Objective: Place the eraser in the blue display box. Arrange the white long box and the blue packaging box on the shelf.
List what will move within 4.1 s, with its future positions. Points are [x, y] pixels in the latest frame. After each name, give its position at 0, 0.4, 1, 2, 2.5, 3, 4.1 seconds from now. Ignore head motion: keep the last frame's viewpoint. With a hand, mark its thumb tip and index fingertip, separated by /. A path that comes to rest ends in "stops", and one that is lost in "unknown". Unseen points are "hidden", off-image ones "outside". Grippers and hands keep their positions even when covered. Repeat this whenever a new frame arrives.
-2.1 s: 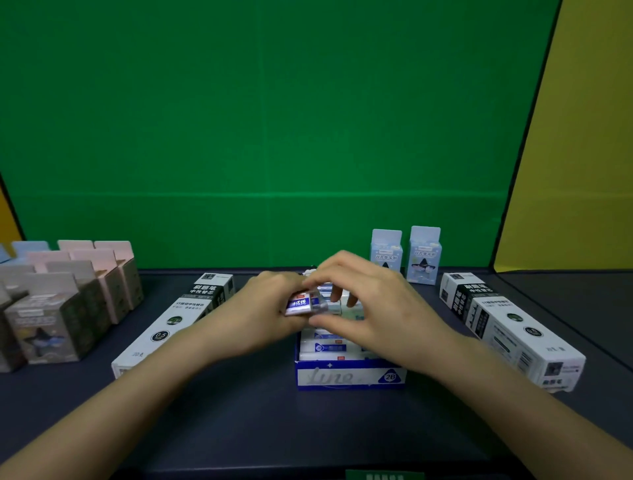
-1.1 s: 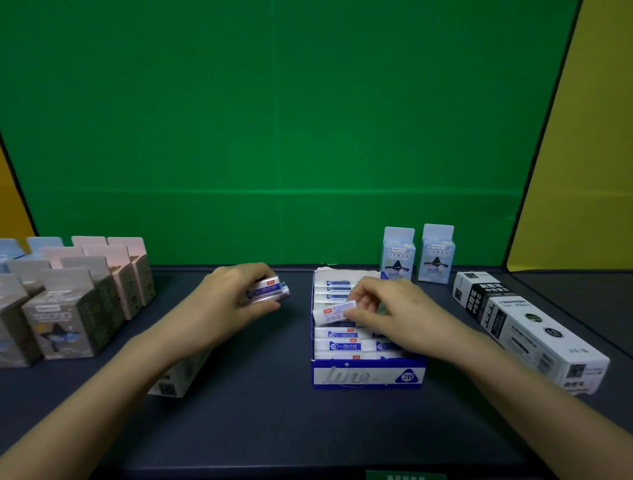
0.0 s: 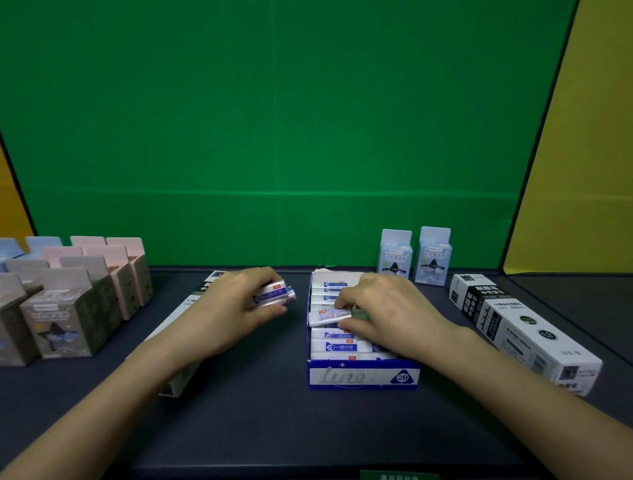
white and blue eraser: [277, 300] [285, 302] [336, 300] [376, 330] [376, 331] [377, 329] hidden
white and blue eraser: [269, 292] [277, 294] [320, 297] [319, 312] [336, 320] [341, 329] [355, 329]
left hand: [289, 305]/[284, 291] [298, 307]/[294, 296] [336, 304]/[342, 299] [339, 320]/[336, 304] [353, 326]/[346, 313] [351, 331]/[346, 317] [488, 315]/[471, 302]
right hand: [330, 314]/[328, 295] [334, 317]/[328, 308] [336, 302]/[327, 290] [382, 327]/[384, 324] [376, 330]/[376, 316] [377, 332]/[375, 317] [508, 327]/[518, 318]

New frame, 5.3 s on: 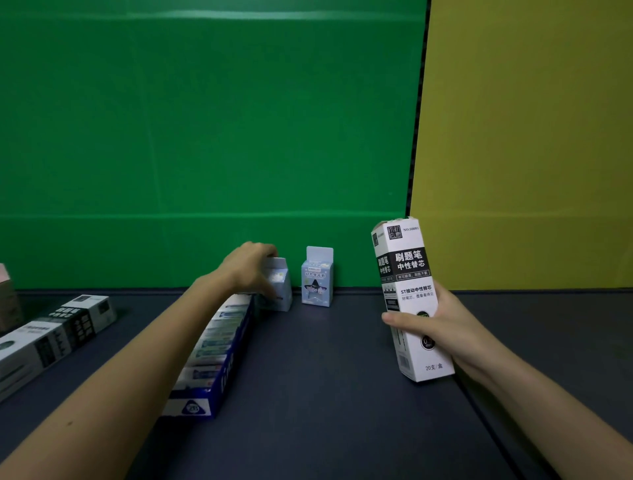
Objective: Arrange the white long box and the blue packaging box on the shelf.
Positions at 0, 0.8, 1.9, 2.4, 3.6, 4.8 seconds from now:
long white and black pen refill box: [412, 300] [420, 299] [87, 426] hidden outside outside
small light blue packaging box: [276, 285] [315, 284] outside hidden hidden outside
small light blue packaging box: [318, 277] [318, 277] outside hidden hidden outside
left hand: [280, 295]/[273, 264] [321, 290]/[314, 238] outside unknown
right hand: [382, 319]/[390, 284] [386, 316]/[396, 285] [163, 373]/[178, 306] unknown

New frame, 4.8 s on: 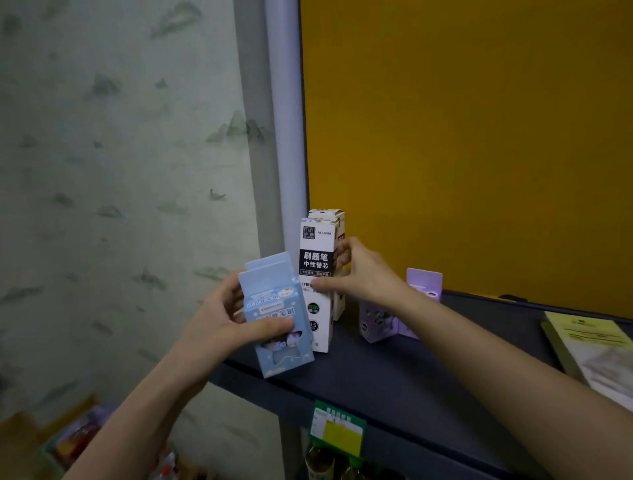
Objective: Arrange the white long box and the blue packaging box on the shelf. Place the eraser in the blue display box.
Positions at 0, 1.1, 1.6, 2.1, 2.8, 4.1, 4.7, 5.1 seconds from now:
small light blue packaging box: [277, 320] hidden hidden hidden hidden outside outside outside
small light blue packaging box: [274, 263] hidden hidden hidden outside outside outside outside

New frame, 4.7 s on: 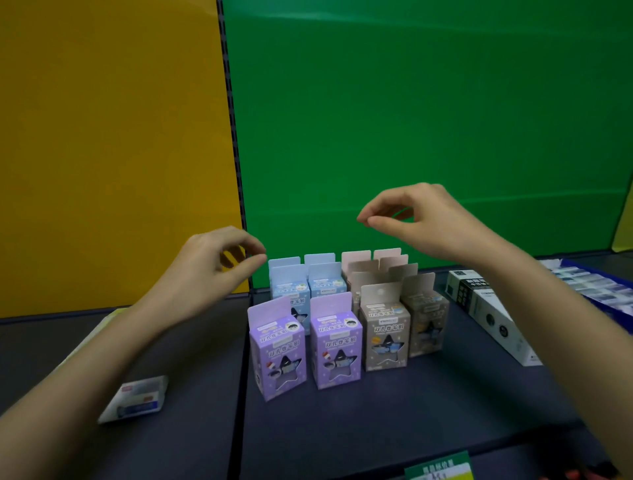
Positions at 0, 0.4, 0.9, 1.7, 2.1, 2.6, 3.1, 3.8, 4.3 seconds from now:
white and blue eraser: [139, 387] [139, 387] [139, 387] [129, 389] [130, 375] [466, 421] outside [622, 300] [612, 307]
white and blue eraser: [133, 406] [133, 406] [133, 406] [154, 406] [264, 421] outside outside outside outside
left hand: [267, 255]/[265, 252] [197, 315]/[202, 314] outside/[14, 421] [117, 386]/[136, 353] [126, 384]/[127, 373] [500, 438]/[485, 422] outside outside outside/[622, 296]
right hand: [367, 219]/[357, 221] [357, 277]/[343, 275] [140, 388]/[131, 384] [111, 416]/[136, 403] [227, 435]/[250, 444] outside/[630, 461] outside outside outside

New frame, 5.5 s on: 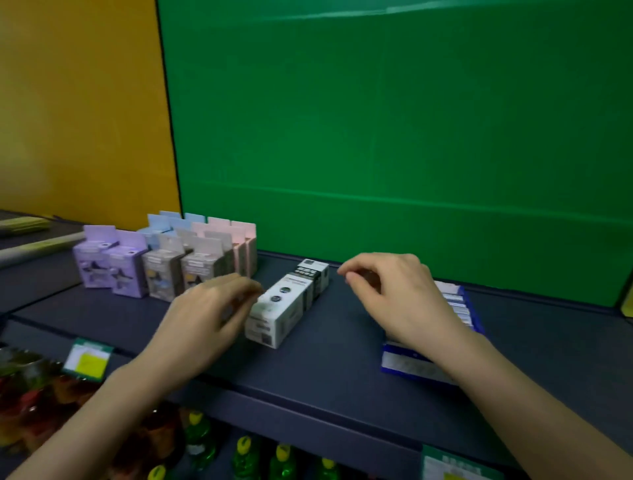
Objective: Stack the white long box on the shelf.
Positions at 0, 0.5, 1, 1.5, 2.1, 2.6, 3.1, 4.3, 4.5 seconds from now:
long white and black pen refill box: [288, 301] [294, 303] [263, 234] outside outside outside outside outside outside
left hand: [259, 297]/[266, 296] [31, 323]/[55, 326] outside outside outside outside outside outside outside
right hand: [347, 268]/[335, 267] [254, 296]/[318, 272] [236, 283]/[271, 278] outside outside outside outside outside outside

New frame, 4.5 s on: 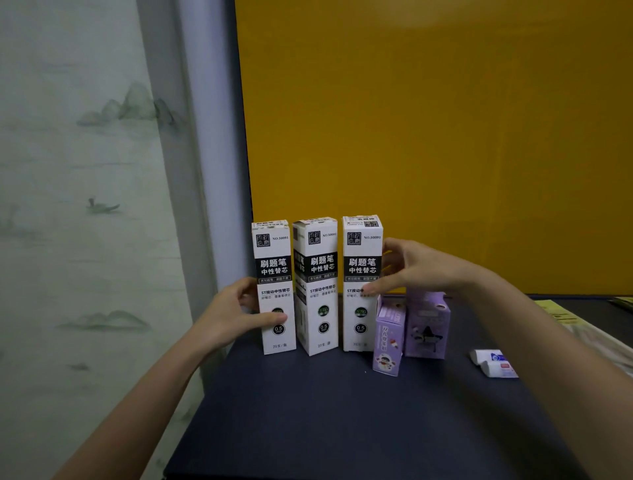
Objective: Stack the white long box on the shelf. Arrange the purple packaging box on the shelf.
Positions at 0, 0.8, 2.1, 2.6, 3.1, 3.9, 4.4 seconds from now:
small purple packaging box: [389, 336] [389, 336] [387, 325] [406, 330] outside outside outside
small purple packaging box: [427, 325] [427, 325] [425, 324] [533, 348] outside outside outside
left hand: [282, 317]/[274, 284] [291, 317]/[289, 285] [418, 341]/[384, 281] [409, 341]/[412, 312] outside outside outside
right hand: [365, 293]/[363, 261] [356, 289]/[356, 267] [431, 336]/[419, 300] [554, 347]/[545, 316] outside outside outside

